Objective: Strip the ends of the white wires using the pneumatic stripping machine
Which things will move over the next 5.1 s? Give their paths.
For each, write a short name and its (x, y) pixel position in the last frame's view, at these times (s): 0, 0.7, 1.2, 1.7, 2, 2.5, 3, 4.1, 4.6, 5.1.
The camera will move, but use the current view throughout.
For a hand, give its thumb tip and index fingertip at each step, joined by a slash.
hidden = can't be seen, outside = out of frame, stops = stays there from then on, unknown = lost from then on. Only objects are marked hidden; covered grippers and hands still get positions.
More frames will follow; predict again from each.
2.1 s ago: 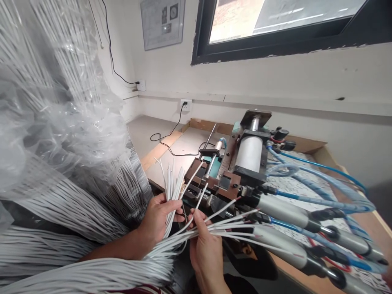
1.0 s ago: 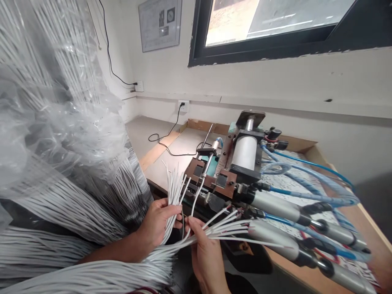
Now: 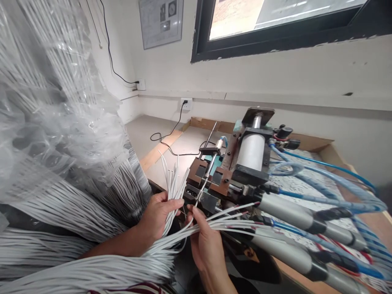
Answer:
bunch of white wires: (173, 200) (174, 193) (175, 193) (174, 199) (174, 200) (172, 200) (174, 198) (168, 212) (168, 218) (170, 221)
bunch of stripped white wires: (211, 225) (214, 226) (211, 221) (214, 242) (214, 243) (213, 246) (213, 243) hidden hidden hidden
left hand: (184, 201)/(183, 200) (186, 189)/(184, 190) (189, 198)/(187, 196) (184, 200)/(184, 202) (185, 201)/(185, 203) (185, 201)/(182, 202) (187, 200)/(184, 201) (177, 209)/(183, 216) (175, 228)/(182, 224) (176, 241)/(179, 233)
right hand: (192, 209)/(190, 208) (195, 209)/(195, 213) (190, 210)/(186, 207) (191, 227)/(188, 226) (193, 224)/(190, 229) (197, 225)/(191, 228) (201, 221)/(199, 230) (180, 259)/(194, 225) (150, 256)/(147, 269) (181, 221)/(179, 222)

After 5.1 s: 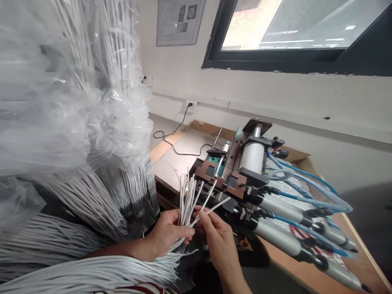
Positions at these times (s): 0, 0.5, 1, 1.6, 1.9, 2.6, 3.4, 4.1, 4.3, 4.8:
bunch of white wires: (186, 212) (180, 204) (183, 203) (191, 199) (193, 199) (193, 200) (188, 202) (187, 198) (189, 197) (191, 200)
bunch of stripped white wires: hidden hidden hidden hidden (219, 213) (219, 217) (221, 228) (222, 226) (223, 222) (222, 218)
left hand: (195, 230)/(195, 223) (192, 210)/(188, 212) (196, 213)/(193, 211) (200, 206)/(198, 206) (203, 209)/(202, 208) (201, 208)/(199, 209) (194, 208)/(194, 214) (195, 204)/(193, 211) (196, 202)/(195, 208) (200, 207)/(198, 212)
right hand: (200, 212)/(193, 214) (207, 208)/(198, 206) (202, 204)/(193, 204) (212, 203)/(209, 211) (206, 200)/(199, 203) (208, 200)/(204, 210) (206, 212)/(199, 214) (205, 209)/(200, 209) (209, 205)/(204, 208) (203, 204)/(197, 205)

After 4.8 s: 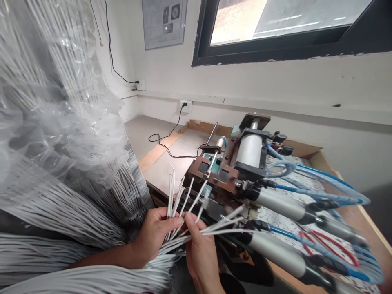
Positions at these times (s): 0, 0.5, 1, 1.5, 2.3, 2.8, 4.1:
bunch of white wires: (174, 211) (171, 207) (172, 207) (173, 207) (176, 199) (178, 200) (181, 204)
bunch of stripped white wires: (207, 231) (208, 232) (208, 233) (205, 233) (213, 228) (213, 240) (212, 238)
left hand: (182, 219)/(181, 224) (182, 217)/(181, 220) (178, 211)/(181, 215) (180, 212)/(180, 217) (186, 200)/(187, 202) (185, 204)/(188, 207) (187, 209)/(190, 213)
right hand: (186, 215)/(182, 216) (192, 214)/(189, 218) (193, 215)/(190, 220) (179, 222)/(176, 221) (196, 212)/(195, 215) (192, 223)/(187, 228) (194, 223)/(190, 231)

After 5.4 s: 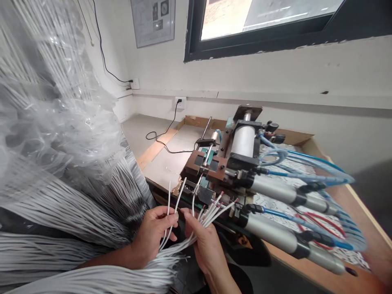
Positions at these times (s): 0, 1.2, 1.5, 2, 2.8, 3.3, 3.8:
bunch of white wires: (171, 211) (175, 196) hidden hidden hidden hidden hidden
bunch of stripped white wires: (202, 225) (206, 217) (204, 221) (207, 216) (202, 240) (186, 275) (202, 276)
single white wire: hidden hidden hidden hidden (184, 222) (161, 255) (166, 246)
left hand: (178, 214)/(178, 216) (180, 198)/(188, 203) (189, 204)/(196, 213) (187, 198)/(193, 204) (185, 207)/(189, 213) (166, 224)/(167, 226) (175, 225)/(177, 221)
right hand: (186, 213)/(182, 214) (193, 203)/(192, 210) (181, 213)/(180, 206) (193, 202)/(194, 206) (183, 230)/(182, 237) (166, 268)/(164, 261) (181, 256)/(182, 245)

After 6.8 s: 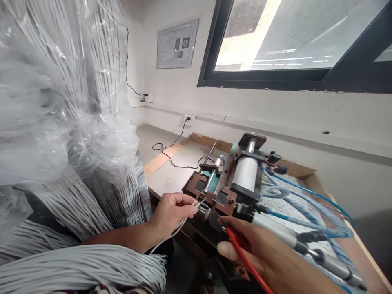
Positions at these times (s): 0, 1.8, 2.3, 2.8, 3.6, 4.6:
single white wire: (178, 229) (189, 237) (183, 236) (182, 225) (196, 223) (191, 241)
single white wire: (175, 228) (186, 235) (179, 236) (180, 225) (183, 217) (188, 228)
left hand: (200, 209)/(199, 207) (213, 221)/(213, 220) (201, 210)/(200, 208) (199, 206)/(197, 204) (199, 199)/(196, 195) (195, 204)/(194, 213)

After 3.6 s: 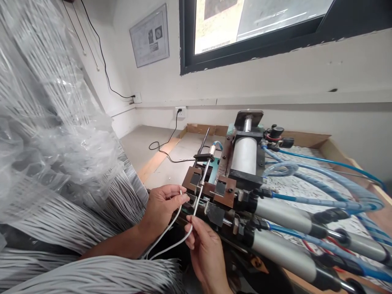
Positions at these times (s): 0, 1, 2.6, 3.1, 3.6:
single white wire: (192, 222) (189, 243) outside (179, 258) (186, 233)
single white wire: (175, 219) (183, 230) (175, 276) (178, 219) (194, 217)
left hand: (188, 196)/(187, 192) (185, 203)/(187, 213) (185, 270)/(187, 277) (183, 207)/(181, 210) (178, 184)/(177, 187)
right hand: (194, 217)/(187, 218) (177, 236)/(171, 239) (206, 281)/outside (170, 244)/(164, 244) (192, 225)/(186, 234)

